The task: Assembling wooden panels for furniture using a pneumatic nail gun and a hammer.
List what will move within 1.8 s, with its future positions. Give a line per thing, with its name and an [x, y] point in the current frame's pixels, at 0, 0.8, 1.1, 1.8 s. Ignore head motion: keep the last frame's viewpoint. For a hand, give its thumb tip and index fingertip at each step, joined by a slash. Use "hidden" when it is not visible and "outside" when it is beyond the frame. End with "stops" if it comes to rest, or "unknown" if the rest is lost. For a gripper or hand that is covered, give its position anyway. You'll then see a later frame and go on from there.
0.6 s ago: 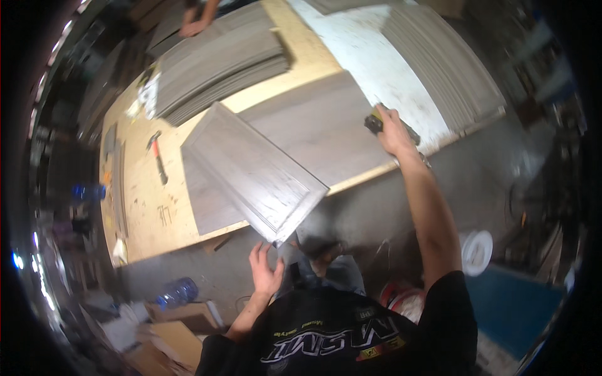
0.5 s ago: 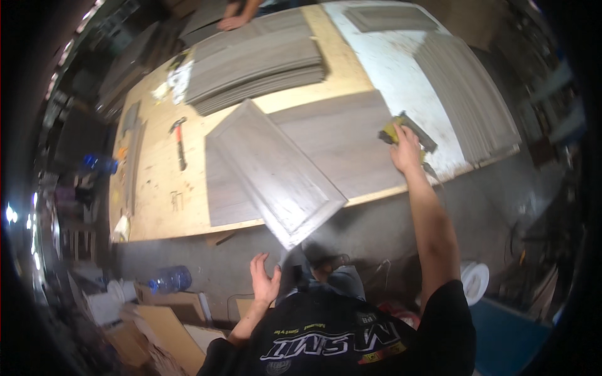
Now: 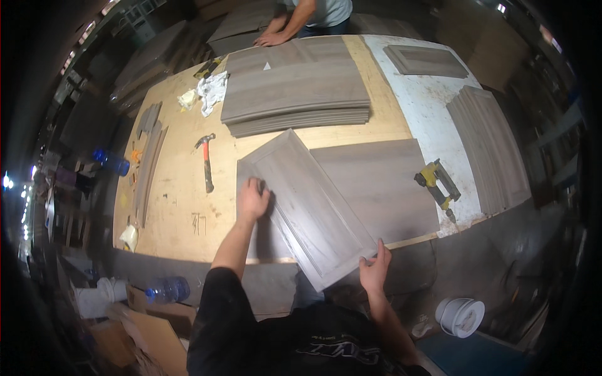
gray framed cabinet door panel: [307, 209] [309, 212] [318, 211] [328, 224]
left hand: [265, 191]/[257, 180] [251, 245]/[239, 239] [246, 246]/[234, 241] [250, 275]/[243, 259]
right hand: [361, 260]/[381, 241] [393, 220]/[401, 208] [389, 219]/[396, 205] [396, 247]/[396, 234]

